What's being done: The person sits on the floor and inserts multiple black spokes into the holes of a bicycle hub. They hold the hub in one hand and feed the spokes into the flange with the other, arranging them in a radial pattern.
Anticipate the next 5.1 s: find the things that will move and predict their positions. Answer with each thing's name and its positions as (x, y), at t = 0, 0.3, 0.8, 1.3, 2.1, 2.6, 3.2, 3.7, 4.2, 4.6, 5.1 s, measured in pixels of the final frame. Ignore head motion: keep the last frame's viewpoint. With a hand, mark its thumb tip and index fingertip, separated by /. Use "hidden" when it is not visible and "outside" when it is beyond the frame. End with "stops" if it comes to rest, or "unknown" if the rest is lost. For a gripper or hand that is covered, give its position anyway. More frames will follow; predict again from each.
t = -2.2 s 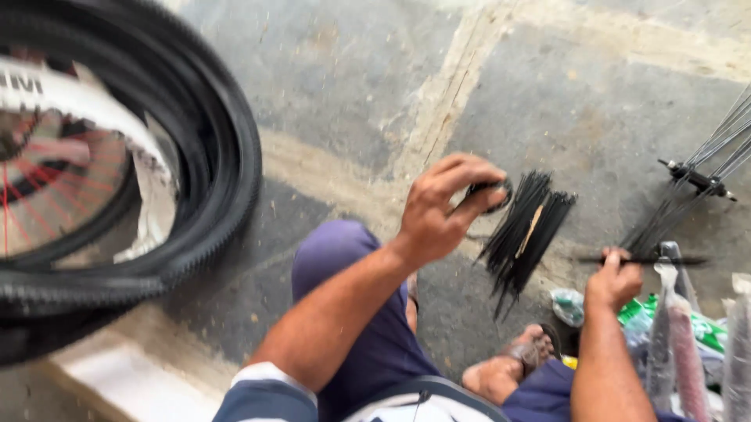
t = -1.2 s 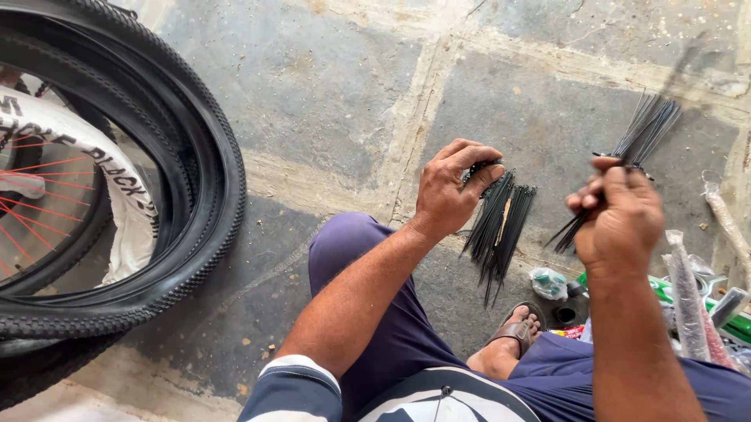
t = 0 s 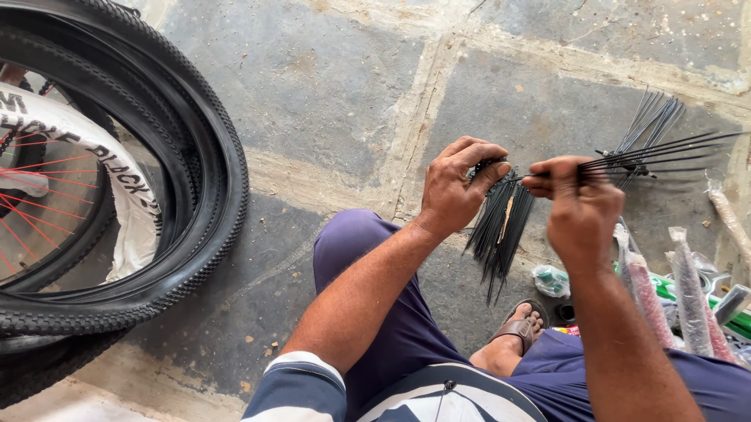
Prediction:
bunch of black spokes: (622, 162) (637, 169) (637, 142) (648, 139) (643, 143) (656, 143) (589, 150) (658, 149) (576, 155) (514, 180) (633, 144)
left hand: (507, 166)/(505, 157) (502, 163)/(503, 153) (503, 166)/(506, 155) (501, 167)/(507, 157) (498, 165)/(508, 155) stops
right hand: (556, 162)/(544, 169) (588, 155)/(568, 165) (580, 136)/(561, 149) (605, 129)/(588, 140) (588, 130)/(571, 143) (607, 130)/(568, 151) (544, 147)/(524, 161) (613, 131)/(572, 153) (537, 143)/(516, 166) (511, 163)/(521, 162) (593, 124)/(557, 149)

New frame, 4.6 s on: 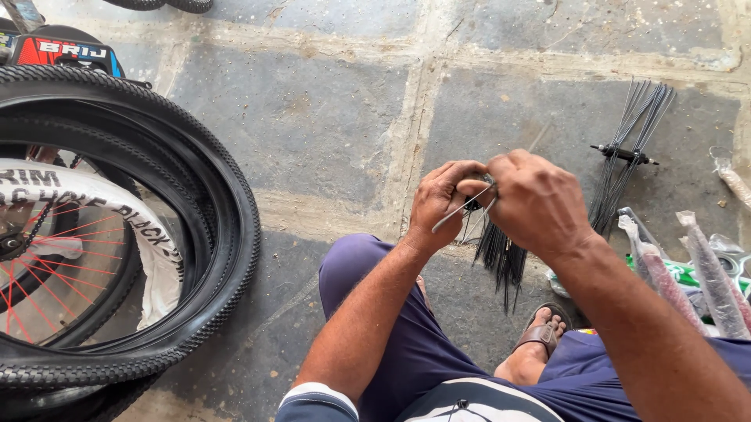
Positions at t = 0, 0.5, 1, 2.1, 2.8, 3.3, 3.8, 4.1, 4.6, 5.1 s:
black bicycle hub: (473, 197) (475, 193) (474, 196) (479, 196) (483, 176) (470, 169) (472, 183) (463, 187) stops
bunch of black spokes: (490, 188) (590, 139) (501, 204) hidden hidden hidden hidden hidden hidden hidden
bunch of black spokes: hidden hidden hidden hidden hidden (551, 219) (603, 140) (587, 140) (568, 121) (567, 116)
left hand: (468, 175)/(483, 170) (472, 176)/(487, 173) (471, 175)/(486, 176) (471, 181)/(485, 172) (482, 181)/(484, 168) (479, 171)/(473, 161) (487, 178)/(476, 168) (482, 183)/(472, 174) (474, 178)/(466, 170) (476, 176)/(468, 170)
right hand: (484, 172)/(496, 170) (549, 127)/(525, 153) (483, 171)/(514, 167) (479, 189)/(500, 144) (520, 224)/(531, 223) (537, 215)/(538, 219) (610, 135)/(597, 147) (587, 132)/(577, 141) (539, 124)/(536, 138) (534, 128)/(532, 143)

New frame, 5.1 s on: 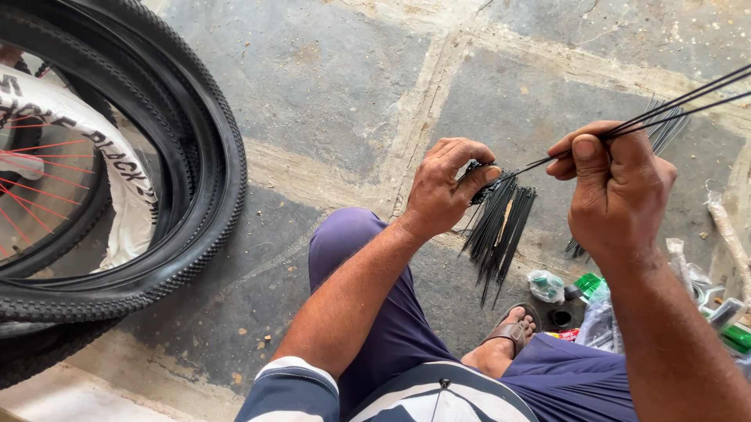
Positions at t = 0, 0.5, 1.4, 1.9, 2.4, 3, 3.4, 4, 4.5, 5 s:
black bicycle hub: (481, 183) (486, 188) (586, 236) (643, 204) (655, 184) (518, 216) (488, 216) (499, 222) (495, 219) (496, 217)
bunch of black spokes: (622, 129) (520, 123) (558, 180) outside (736, 173) (617, 284) (696, 259) (653, 226) (651, 206) (607, 210)
left hand: (500, 174)/(492, 165) (502, 177)/(496, 167) (583, 283)/(570, 261) (581, 216)/(633, 213) (645, 267)/(657, 246) (513, 202)/(482, 199) (442, 180)/(430, 193) (465, 182)/(434, 191) stops
right hand: (583, 135)/(574, 151) (532, 154)/(532, 159) (575, 192)/(568, 186) (705, 177)/(696, 168) (724, 172)/(716, 163) (618, 255)/(609, 247) (672, 266)/(658, 263) (635, 223)/(613, 229) (614, 203)/(603, 214) (593, 198)/(594, 203)

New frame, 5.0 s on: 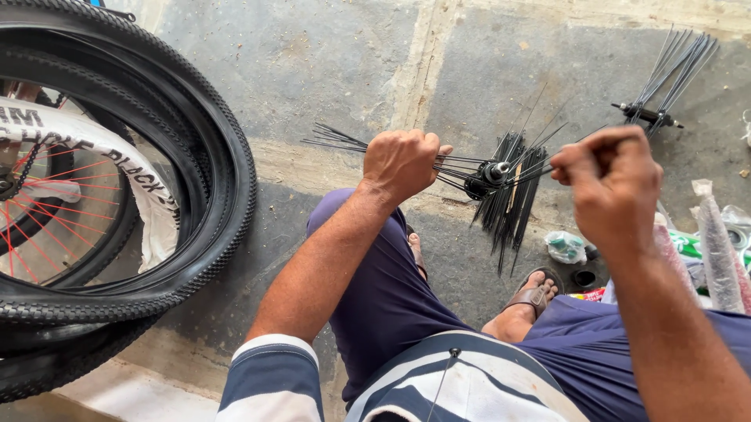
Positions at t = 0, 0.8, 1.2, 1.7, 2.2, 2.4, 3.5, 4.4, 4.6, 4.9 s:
black bicycle hub: (487, 179) (488, 167) (487, 164) (484, 149) (477, 140) (476, 140) (492, 198) (484, 224) stops
bunch of black spokes: (593, 154) (598, 172) (559, 186) hidden hidden hidden hidden hidden hidden hidden
bunch of black spokes: hidden hidden hidden hidden hidden hidden (712, 153) (664, 208) (666, 211) (635, 223)
left hand: (449, 144)/(420, 162) (446, 135)/(417, 152) (443, 133)/(415, 152) (437, 124)/(408, 146) (430, 121)/(401, 137) (429, 123)/(402, 137) (462, 155)/(424, 160) (463, 175)/(421, 174) stops
right hand: (575, 144)/(580, 149) (537, 170)/(542, 165) (521, 176)/(526, 171) (542, 173)/(551, 170) (523, 196)/(539, 190) (526, 199)/(544, 192) (725, 162)/(708, 162) (585, 202)/(566, 200) (592, 203)/(575, 200) (560, 214)/(560, 212)

